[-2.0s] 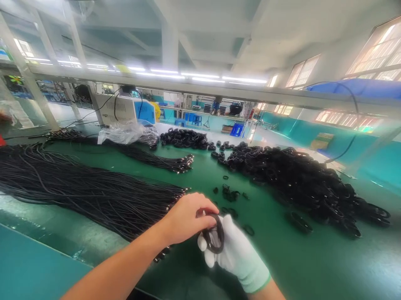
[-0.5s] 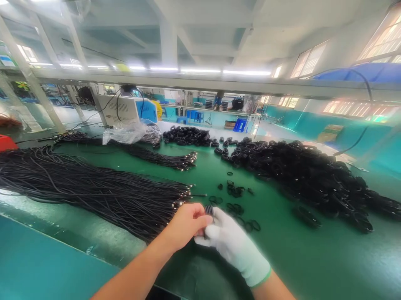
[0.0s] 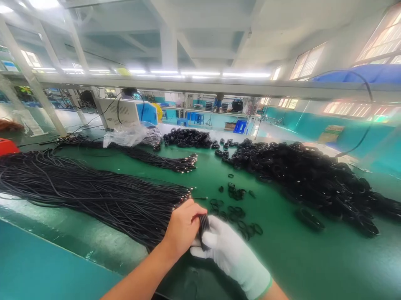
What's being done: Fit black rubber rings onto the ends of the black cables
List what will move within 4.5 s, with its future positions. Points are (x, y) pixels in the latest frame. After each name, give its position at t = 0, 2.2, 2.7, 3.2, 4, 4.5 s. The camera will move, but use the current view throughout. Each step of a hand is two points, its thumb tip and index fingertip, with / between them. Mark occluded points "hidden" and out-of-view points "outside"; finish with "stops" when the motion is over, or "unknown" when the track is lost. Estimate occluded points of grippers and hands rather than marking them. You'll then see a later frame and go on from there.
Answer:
black cable: hidden hidden (210, 243) (218, 234) (263, 215) (245, 222)
left hand: (194, 216)/(208, 215) (132, 184)/(136, 185) (187, 206)/(194, 205) (215, 216)/(216, 225) unknown

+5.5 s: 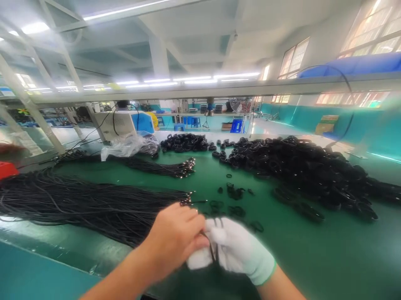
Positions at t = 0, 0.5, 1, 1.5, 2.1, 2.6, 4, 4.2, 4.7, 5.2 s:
black cable: (214, 244) (219, 238) (207, 245) (216, 237) (200, 277) (215, 231) (200, 250) (202, 252) (196, 281) (199, 295)
left hand: (208, 239)/(201, 240) (184, 216)/(185, 222) (198, 249)/(192, 248) (187, 223)/(186, 234) (193, 246)/(192, 245) (186, 243)/(190, 250) (194, 244)/(193, 243) (194, 245)/(195, 243) (189, 272)/(192, 268) (191, 280)/(206, 265)
right hand: (214, 228)/(200, 232) (229, 222)/(204, 210) (201, 236)/(191, 227) (218, 219)/(206, 214) (194, 264)/(180, 266) (218, 208)/(208, 201) (197, 258)/(187, 281) (197, 267)/(193, 286) outside outside

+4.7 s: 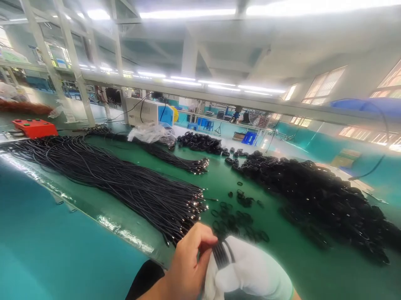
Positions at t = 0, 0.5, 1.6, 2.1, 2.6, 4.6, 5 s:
black cable: (222, 255) (226, 264) (225, 233) (221, 230) (219, 232) (241, 209) (223, 223)
left hand: (211, 248)/(215, 246) (217, 253)/(233, 244) (218, 218)/(224, 215) (215, 221)/(216, 217) (212, 223)/(214, 221) (215, 228)/(218, 225) (224, 241)/(230, 218)
right hand: (223, 285)/outside (218, 278)/(202, 267) (229, 233)/(212, 227) (219, 233)/(209, 230) (210, 238)/(205, 237) (231, 213)/(226, 203) (213, 235)/(212, 211)

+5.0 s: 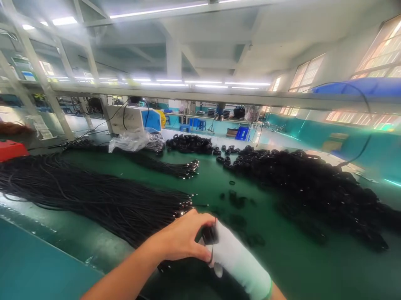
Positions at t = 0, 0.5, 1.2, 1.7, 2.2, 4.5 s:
black cable: (210, 236) (224, 240) (216, 230) (208, 225) (203, 229) hidden
black rubber ring: (211, 253) (212, 251) (215, 227) hidden hidden hidden
left hand: (210, 260)/(217, 230) (203, 239)/(204, 251) (209, 222)/(221, 212) (207, 221)/(206, 224) (193, 225)/(206, 216) (165, 205)/(172, 206)
right hand: (199, 253)/(201, 222) (215, 259)/(210, 230) (225, 219)/(206, 222) (208, 240)/(203, 218) (199, 251)/(197, 223) (188, 249)/(186, 248)

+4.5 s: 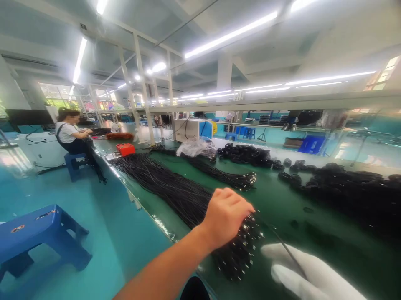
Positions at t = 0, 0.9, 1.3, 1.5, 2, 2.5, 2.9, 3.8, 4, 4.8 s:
black cable: (285, 248) (342, 276) (330, 285) (313, 281) (324, 281) (316, 292) (323, 274) (314, 275) (310, 268) (314, 272)
left hand: (245, 209)/(250, 212) (270, 226)/(272, 231) outside (293, 243)/(290, 251) (263, 232)/(261, 242) (304, 266)/(291, 255) (257, 248)/(258, 256) (258, 243)/(259, 252) (277, 276)/(274, 288) unknown
right hand: (275, 262)/(267, 261) (353, 253)/(320, 247) (341, 233)/(326, 233) (320, 265)/(280, 255) (349, 256)/(317, 246) (324, 287)/(280, 267) (360, 258)/(319, 237) (339, 261)/(312, 252) (318, 247)/(297, 237) (323, 255)/(296, 238)

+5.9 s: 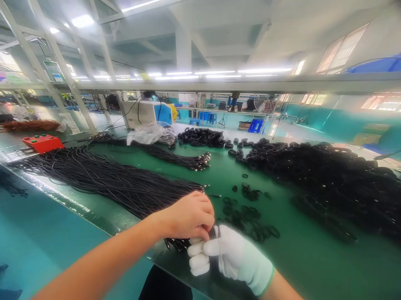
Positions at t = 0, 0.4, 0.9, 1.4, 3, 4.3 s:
black cable: (214, 252) (215, 261) (216, 247) (213, 251) (218, 246) (220, 231)
left hand: (212, 236)/(206, 232) (208, 232)/(204, 236) (207, 226)/(211, 228) (207, 244)/(207, 240) (210, 229)/(226, 235) (212, 219)/(214, 216)
right hand: (206, 249)/(199, 242) (211, 248)/(196, 251) (213, 242)/(197, 244) (208, 282)/(195, 298) (212, 277)/(200, 216) (213, 231)/(208, 230)

